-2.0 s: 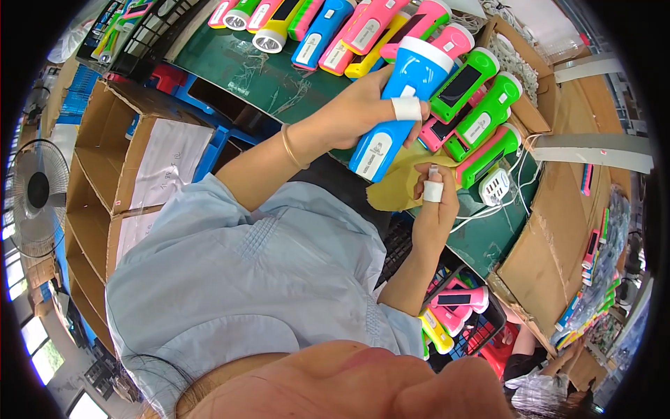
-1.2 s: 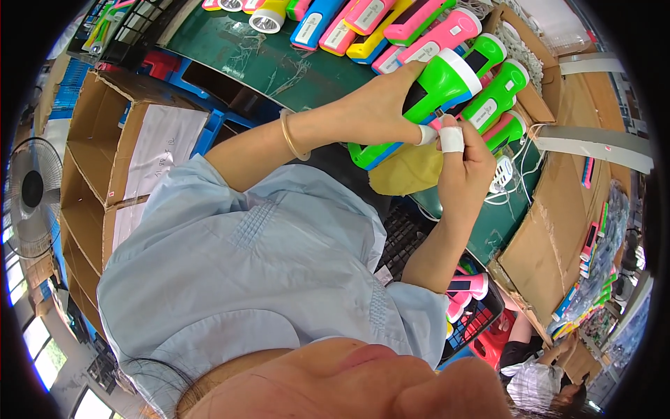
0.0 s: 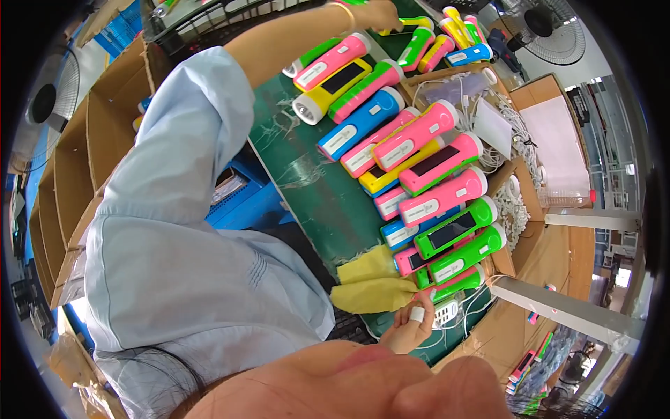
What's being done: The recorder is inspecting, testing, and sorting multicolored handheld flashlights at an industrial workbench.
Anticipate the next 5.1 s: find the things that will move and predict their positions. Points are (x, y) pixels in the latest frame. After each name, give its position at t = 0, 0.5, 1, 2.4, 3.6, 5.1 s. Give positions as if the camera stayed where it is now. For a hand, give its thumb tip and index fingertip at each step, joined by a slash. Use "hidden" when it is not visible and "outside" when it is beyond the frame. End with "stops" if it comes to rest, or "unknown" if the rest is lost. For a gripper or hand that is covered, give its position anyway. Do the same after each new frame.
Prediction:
pink and green flashlight: (416, 48) (449, 94) (379, 272) (433, 204) (392, 253) (404, 257)
white USB charging cable: (444, 328) (430, 332) (403, 337) (370, 332) (393, 355) (421, 346)
left hand: (401, 31)/(390, 25) (428, 131)/(421, 94) (386, 289)/(407, 252) (438, 235)/(456, 156) (392, 180)/(445, 229) (396, 276)/(411, 227)
right hand: (417, 307)/(420, 293) (420, 285)/(422, 263) (353, 281)/(378, 265) (415, 298)/(416, 286) (335, 279)/(390, 281) (410, 276)/(409, 287)

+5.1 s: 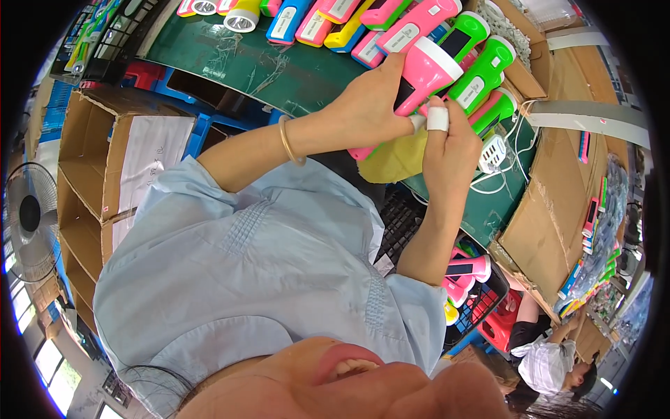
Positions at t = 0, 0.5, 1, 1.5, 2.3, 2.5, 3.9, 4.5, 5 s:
pink and green flashlight: (412, 94) (416, 105) (419, 100) (413, 106) (422, 96) (436, 105) hidden hidden hidden
pink and green flashlight: hidden hidden hidden hidden hidden hidden outside (410, 113) (423, 27)
white USB charging cable: (484, 191) (490, 196) (481, 196) (471, 186) (471, 185) (465, 189) (440, 207) (481, 198) (425, 201)
left hand: (416, 120)/(404, 65) (431, 136)/(419, 78) (430, 130)/(415, 66) (435, 34)/(452, 50) (403, 20)/(440, 53) (424, 45)/(444, 52) outside (441, 67)/(456, 102) (441, 29)/outside
right hand: (429, 109)/(436, 124) (439, 126)/(441, 135) (432, 117)/(437, 130) (407, 126)/(397, 111) (416, 119)/(414, 107) (450, 115)/(422, 112) (479, 163)/(476, 154) (446, 158)/(445, 145) (462, 143)/(458, 128)

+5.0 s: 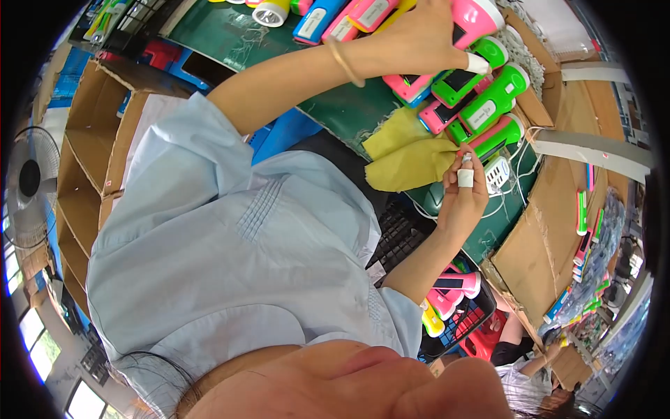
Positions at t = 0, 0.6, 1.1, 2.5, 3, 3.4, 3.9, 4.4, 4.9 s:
pink and green flashlight: (445, 47) (434, 97) (405, 87) (425, 116) (437, 112) (435, 109) (436, 112) (435, 112) (430, 123)
white USB charging cable: (425, 214) (485, 209) (457, 219) (487, 215) (482, 215) (485, 215) (482, 213) (485, 215) (433, 218)
left hand: (462, 51)/outside (466, 79)/(465, 87) (392, 27)/(451, 63) (434, 148)/(435, 91) (436, 143)/(434, 87) (434, 137)/(431, 80) (434, 143)/(430, 81) (437, 140)/(432, 82) (449, 151)/(454, 100)
right hand: (467, 162)/(464, 148) (435, 139)/(441, 129) (370, 179)/(371, 161) (446, 138)/(444, 151) (447, 130)/(447, 146) (447, 128)/(448, 145) (445, 129)/(446, 143) (450, 126)/(452, 142) (475, 154)/(462, 159)

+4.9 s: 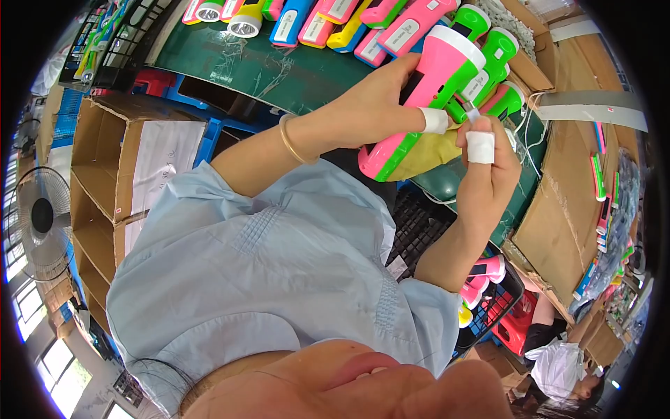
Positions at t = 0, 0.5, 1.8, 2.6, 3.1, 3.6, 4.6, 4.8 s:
pink and green flashlight: (423, 103) (423, 103) (416, 91) (399, 85) (421, 100) hidden hidden hidden
yellow and green flashlight: hidden hidden hidden hidden hidden outside (425, 96) (422, 93)
white USB charging cable: (440, 201) (436, 202) (477, 179) (470, 186) (471, 189) (461, 209) (484, 189) (478, 192)
left hand: (446, 127)/(442, 74) (440, 135)/(431, 76) (429, 35)/(442, 43) (356, 10)/(418, 38) (404, 35)/(427, 45) outside (449, 73)/(453, 83) (448, 61)/(456, 84)
right hand: (473, 125)/(462, 134) (449, 121)/(449, 126) (408, 114)/(403, 96) (396, 117)/(413, 103) (429, 121)/(412, 105) (549, 174)/(547, 162) (444, 155)/(441, 143) (434, 156)/(432, 144)

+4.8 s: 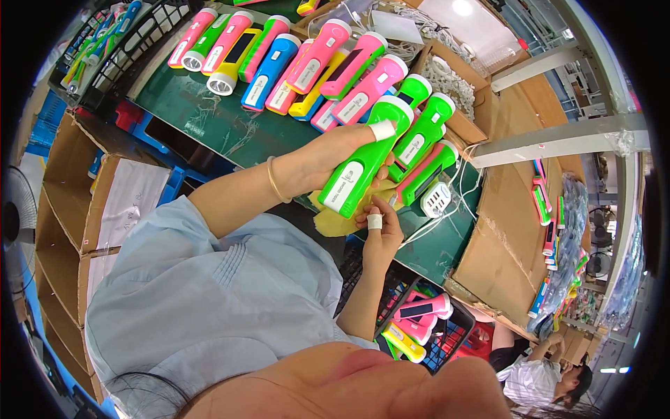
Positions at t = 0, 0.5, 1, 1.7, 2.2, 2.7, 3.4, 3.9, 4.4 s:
yellow and green flashlight: (365, 157) (365, 101) (360, 101) (350, 143) (345, 133) (333, 145) (332, 161) (349, 169) (358, 169)
white USB charging cable: (416, 237) (378, 247) (367, 246) (426, 224) (402, 236) (396, 243) (409, 230) (428, 224) (419, 231)
left hand: (388, 129)/(394, 147) (370, 104)/(362, 41) (372, 105)/(358, 68) (361, 108)/(378, 120) (330, 82)/(379, 110) (297, 109)/(368, 123) (346, 139)/(370, 146) (356, 192)/(364, 143) (367, 192)/(354, 141)
right hand: (375, 209)/(373, 199) (407, 195)/(404, 183) (382, 176)/(385, 170) (360, 182)/(368, 174) (327, 210)/(331, 197) (308, 187)/(355, 167) (356, 205)/(353, 205) (372, 183)/(373, 189) (370, 178)/(372, 183)

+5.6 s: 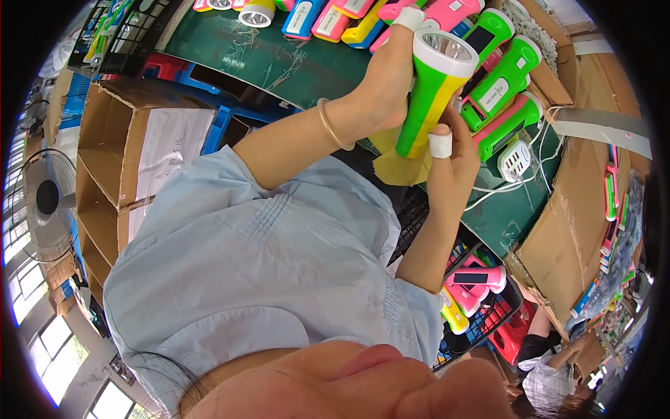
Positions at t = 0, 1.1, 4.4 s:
white USB charging cable: (479, 201) (456, 205) (479, 197)
left hand: (409, 13)/(456, 51) outside (437, 66)/(446, 60)
right hand: (431, 121)/(445, 106) (486, 144)/(479, 135) (432, 131)/(431, 126)

